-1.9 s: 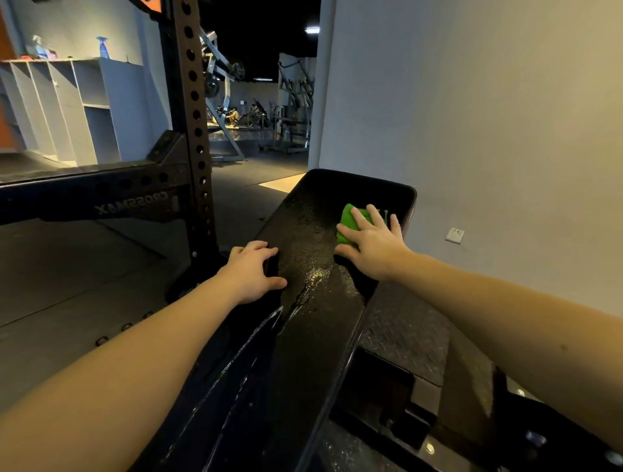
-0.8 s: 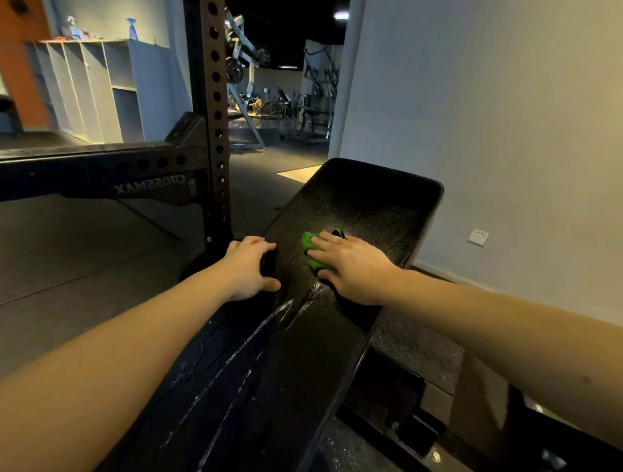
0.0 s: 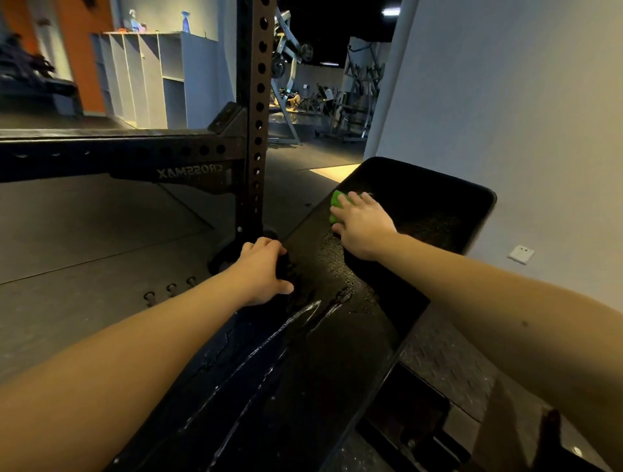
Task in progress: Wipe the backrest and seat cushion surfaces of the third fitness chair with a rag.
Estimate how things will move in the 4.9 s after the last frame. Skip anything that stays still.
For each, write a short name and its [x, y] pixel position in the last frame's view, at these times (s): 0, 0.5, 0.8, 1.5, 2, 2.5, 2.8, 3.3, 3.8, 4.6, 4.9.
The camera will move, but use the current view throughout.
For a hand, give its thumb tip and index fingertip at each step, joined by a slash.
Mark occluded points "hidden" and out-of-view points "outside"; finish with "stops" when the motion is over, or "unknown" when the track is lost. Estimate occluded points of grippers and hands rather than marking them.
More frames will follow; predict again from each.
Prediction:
green and dark gray rag: [342, 207] [333, 197] [292, 230] [322, 212] [345, 239] [381, 262] [357, 303] [340, 350] [320, 338] [313, 261] [273, 300]
left hand: [292, 286]/[283, 247] [292, 285]/[269, 253] [291, 283]/[261, 257] [290, 282]/[261, 259] [289, 281]/[271, 254] [303, 284]/[312, 262] [301, 291]/[311, 262] [303, 290]/[310, 263] [261, 287]/[261, 272] [241, 313]/[237, 284] [227, 319]/[222, 291]
right hand: [333, 223]/[329, 206] [331, 209]/[324, 195] [297, 240]/[282, 226] [319, 227]/[309, 210] [339, 254]/[331, 231] [371, 280]/[366, 256] [360, 330]/[349, 304] [333, 392]/[323, 357] [313, 379]/[306, 343] [303, 277]/[299, 254] [278, 315]/[259, 289]

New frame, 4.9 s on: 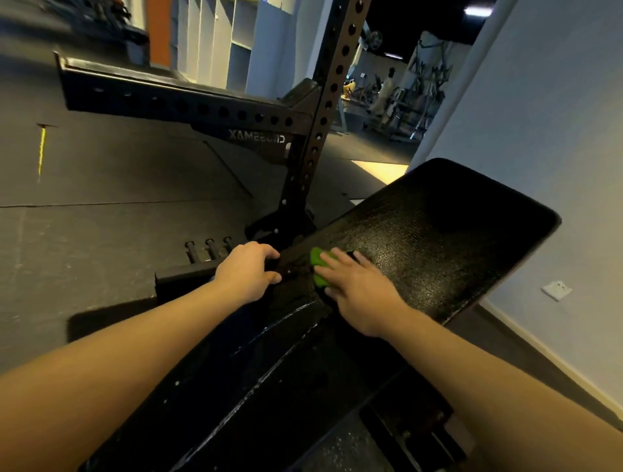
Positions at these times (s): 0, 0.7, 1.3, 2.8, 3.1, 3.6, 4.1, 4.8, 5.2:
green and dark gray rag: [325, 267] [338, 215] [319, 225] [386, 277] [339, 332] [336, 350] [350, 320] [287, 335] [284, 312]
left hand: [279, 275]/[277, 250] [273, 275]/[269, 256] [272, 273]/[267, 256] [310, 281]/[306, 260] [320, 292]/[310, 266] [313, 302]/[309, 268] [293, 316]/[291, 282] [260, 324]/[255, 288] [248, 322]/[242, 285]
right hand: [328, 281]/[314, 254] [335, 228]/[331, 216] [317, 235]/[314, 224] [375, 294]/[372, 267] [325, 369]/[325, 333] [322, 389]/[323, 351] [338, 355]/[337, 317] [285, 368]/[275, 328] [278, 343]/[272, 307]

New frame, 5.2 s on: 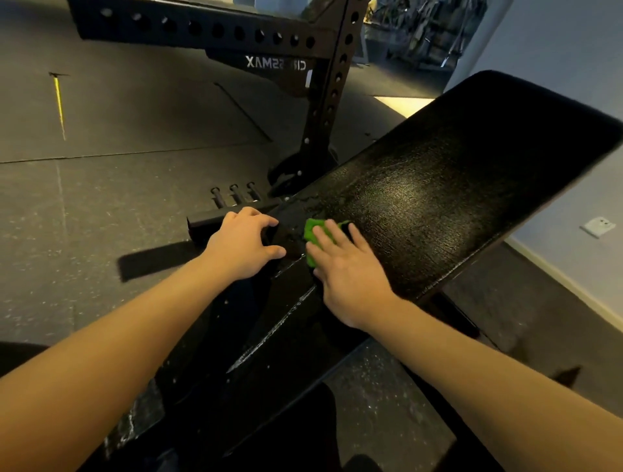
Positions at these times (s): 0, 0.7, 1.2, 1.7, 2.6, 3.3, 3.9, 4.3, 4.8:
green and dark gray rag: [320, 238] [306, 209] [287, 203] [266, 211] [351, 239] [338, 282] [403, 223] [418, 131] hidden
left hand: [285, 250]/[276, 216] [281, 249]/[254, 220] [280, 248]/[249, 224] [279, 247]/[250, 224] [292, 243]/[284, 224] [321, 247]/[322, 233] [400, 208]/[392, 207] [412, 115]/[401, 114] unknown
right hand: [316, 266]/[308, 234] [309, 226]/[296, 203] [286, 226]/[274, 202] [269, 235]/[255, 207] [345, 274]/[339, 248] [350, 297]/[332, 277] [418, 206]/[405, 196] [439, 126]/[410, 127] unknown

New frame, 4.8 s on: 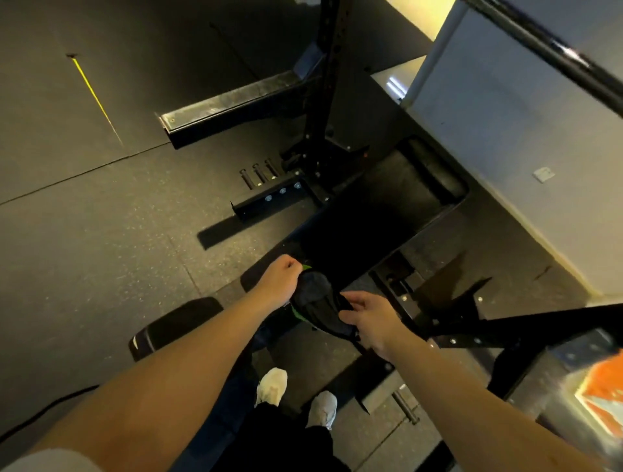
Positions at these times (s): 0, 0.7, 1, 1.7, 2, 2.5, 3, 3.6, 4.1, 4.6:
green and dark gray rag: [319, 302] [328, 367] [323, 383] [309, 424] [272, 400] [272, 329] [291, 315] [331, 268] [325, 269] [312, 294]
left hand: [299, 264]/[300, 274] [307, 353]/[315, 320] [300, 368]/[296, 356] [272, 388]/[264, 383] [247, 364]/[248, 353] [263, 323]/[257, 326] [289, 316]/[292, 311] [298, 309]/[298, 296] [298, 312]/[298, 295] [295, 310]/[292, 292]
right hand: [342, 317]/[336, 302] [346, 387]/[338, 374] [359, 383]/[354, 372] [345, 425]/[350, 380] [302, 407]/[300, 393] [282, 323]/[278, 328] [293, 308]/[290, 314] [331, 271]/[331, 258] [314, 284]/[317, 265] [316, 303]/[314, 290]

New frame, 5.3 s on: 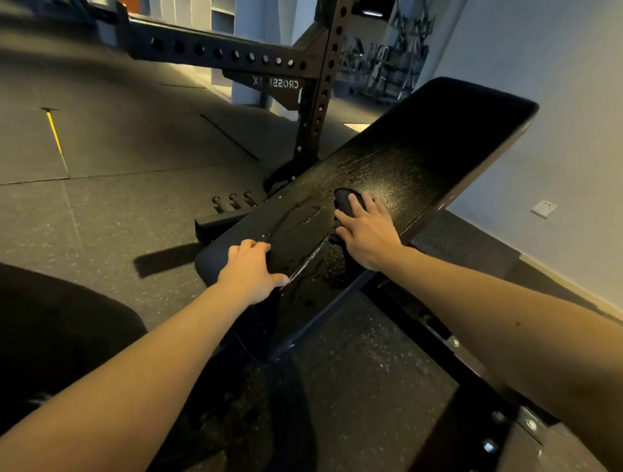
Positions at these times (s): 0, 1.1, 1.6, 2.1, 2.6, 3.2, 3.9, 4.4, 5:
green and dark gray rag: [349, 210] [296, 242] [289, 214] [280, 195] [254, 213] [293, 199] [272, 272] [282, 291] [293, 290]
left hand: [287, 274]/[268, 242] [273, 272]/[259, 239] [262, 271]/[239, 244] [259, 274]/[241, 246] [258, 273]/[239, 245] [257, 271]/[239, 243] [257, 275]/[239, 256] [275, 300]/[257, 266] [265, 286]/[256, 265]
right hand: [339, 224]/[337, 207] [301, 247]/[290, 241] [293, 222]/[289, 213] [292, 198]/[285, 196] [259, 218]/[254, 211] [302, 210]/[296, 206] [288, 292]/[277, 286] [299, 316]/[286, 307] [302, 295]/[294, 288]

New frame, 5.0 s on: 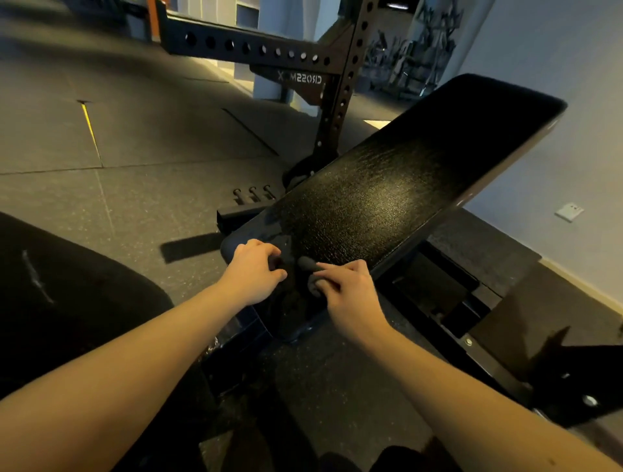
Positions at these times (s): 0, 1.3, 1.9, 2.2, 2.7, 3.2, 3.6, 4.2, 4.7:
green and dark gray rag: [312, 274] [296, 244] [287, 253] [252, 224] [290, 273] [307, 306] [322, 293] [327, 294] [275, 325]
left hand: [286, 270]/[278, 251] [296, 245]/[297, 232] [284, 257]/[283, 244] [248, 227]/[250, 219] [282, 277]/[288, 262] [305, 311]/[306, 293] [319, 296]/[321, 279] [325, 294]/[325, 279] [275, 327]/[274, 311]
right hand: [322, 279]/[314, 272] [328, 265]/[336, 245] [329, 263]/[337, 243] [329, 263]/[336, 243] [330, 263]/[336, 242] [357, 267]/[350, 251] [367, 267]/[358, 253] [354, 272]/[354, 255] [316, 294]/[323, 270]

